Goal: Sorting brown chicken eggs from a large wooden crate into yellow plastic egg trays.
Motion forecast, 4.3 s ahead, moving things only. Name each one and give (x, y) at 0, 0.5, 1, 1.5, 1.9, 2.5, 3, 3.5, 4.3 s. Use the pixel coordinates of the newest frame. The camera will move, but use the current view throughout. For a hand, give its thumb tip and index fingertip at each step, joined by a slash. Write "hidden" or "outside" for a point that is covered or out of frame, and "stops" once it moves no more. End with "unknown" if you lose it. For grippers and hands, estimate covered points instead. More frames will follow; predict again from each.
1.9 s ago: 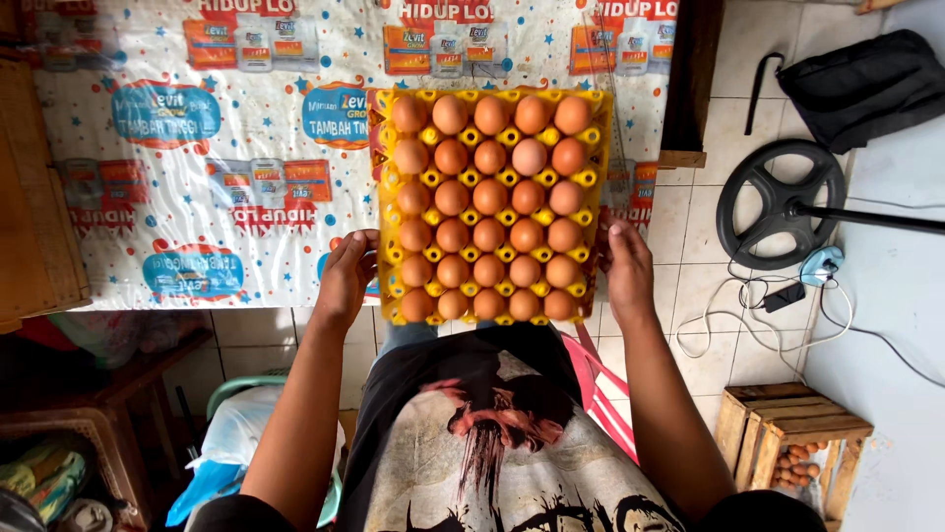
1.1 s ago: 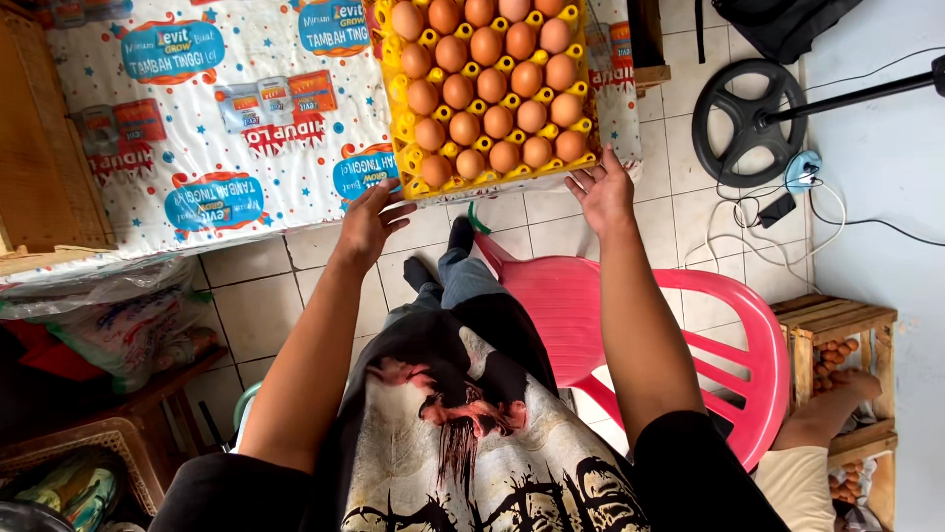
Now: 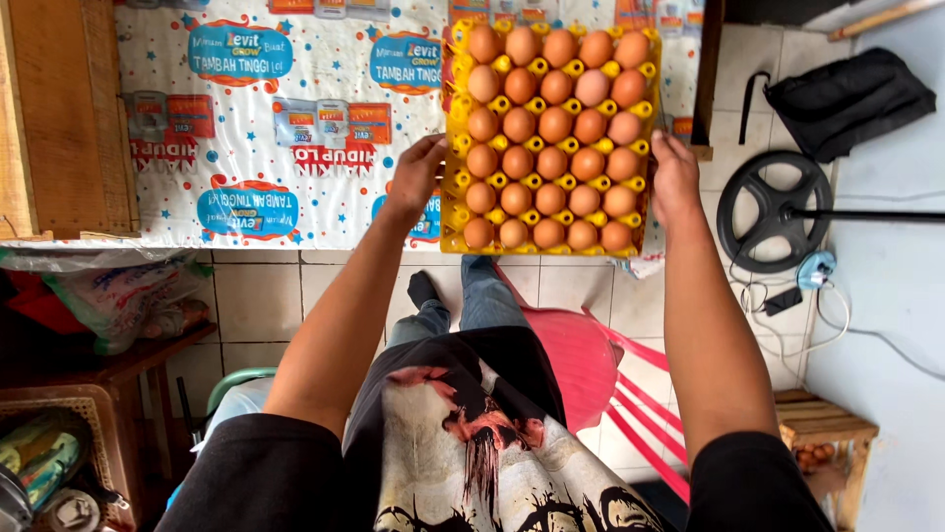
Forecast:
stack of yellow trays filled with brown eggs: (551, 137) (555, 138) (570, 134) (576, 123) (572, 126) (570, 126) (575, 131) (565, 141) (550, 163)
left hand: (444, 140)/(453, 136) (443, 119)/(462, 124) (456, 110)/(473, 120) (459, 104)/(476, 116) (459, 106)/(477, 117) (462, 103)/(478, 116) (421, 128)/(437, 133) (452, 125)/(452, 117) (462, 105)/(470, 113)
right hand: (652, 125)/(648, 124) (649, 117)/(639, 117) (662, 118)/(652, 116) (661, 106)/(651, 107) (656, 104)/(646, 107) (659, 106)/(652, 108) (675, 106)/(655, 110) (648, 124)/(647, 117) (627, 139)/(623, 139)

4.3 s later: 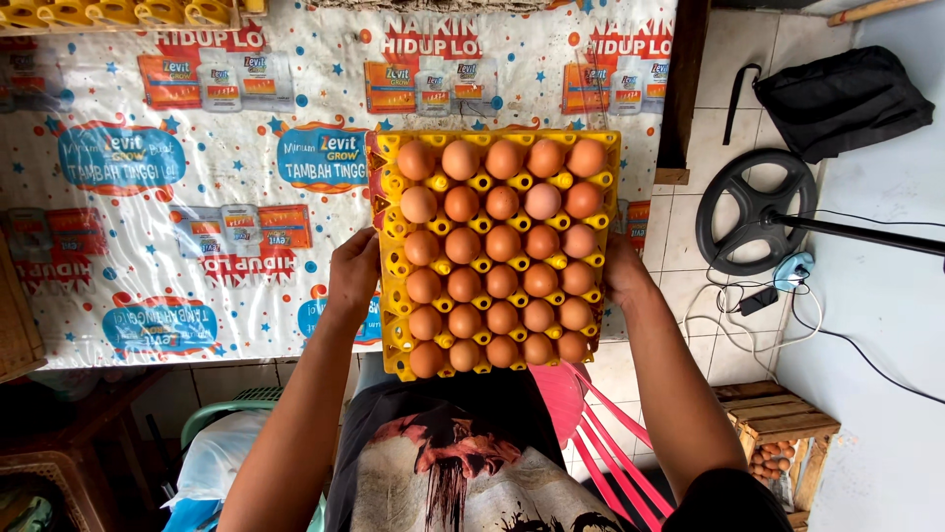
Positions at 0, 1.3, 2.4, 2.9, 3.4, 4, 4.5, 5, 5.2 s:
stack of yellow trays filled with brown eggs: (495, 250) (491, 251) (490, 181) (495, 178) (494, 180) (489, 227) (492, 228) (490, 218) (494, 195)
left hand: (379, 231)/(393, 229) (378, 229)/(389, 226) (376, 153)/(386, 155) (375, 159)/(380, 159) (356, 215)/(375, 226) (374, 286)/(382, 288) (370, 290)/(380, 292) (368, 291)/(377, 286) (363, 272)/(371, 262)
right hand: (574, 235)/(571, 232) (579, 225)/(573, 237) (580, 167)/(573, 168) (587, 163)/(579, 158) (614, 229)/(606, 220) (603, 268)/(592, 261) (602, 264)/(593, 255) (604, 256)/(595, 248) (613, 233)/(603, 227)

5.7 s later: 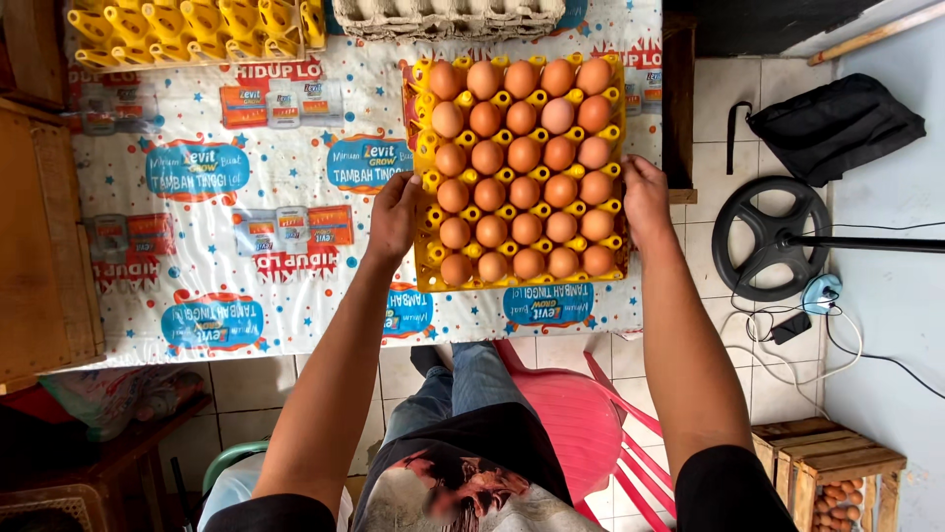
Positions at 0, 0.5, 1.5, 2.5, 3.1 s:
left hand: (414, 173)/(426, 176) (406, 170)/(425, 175) (402, 158)/(421, 164) (408, 158)/(426, 169) (352, 256)/(370, 274)
right hand: (620, 153)/(609, 155) (621, 151)/(609, 155) (621, 136)/(609, 142) (620, 141)/(608, 144) (673, 164)/(661, 156)

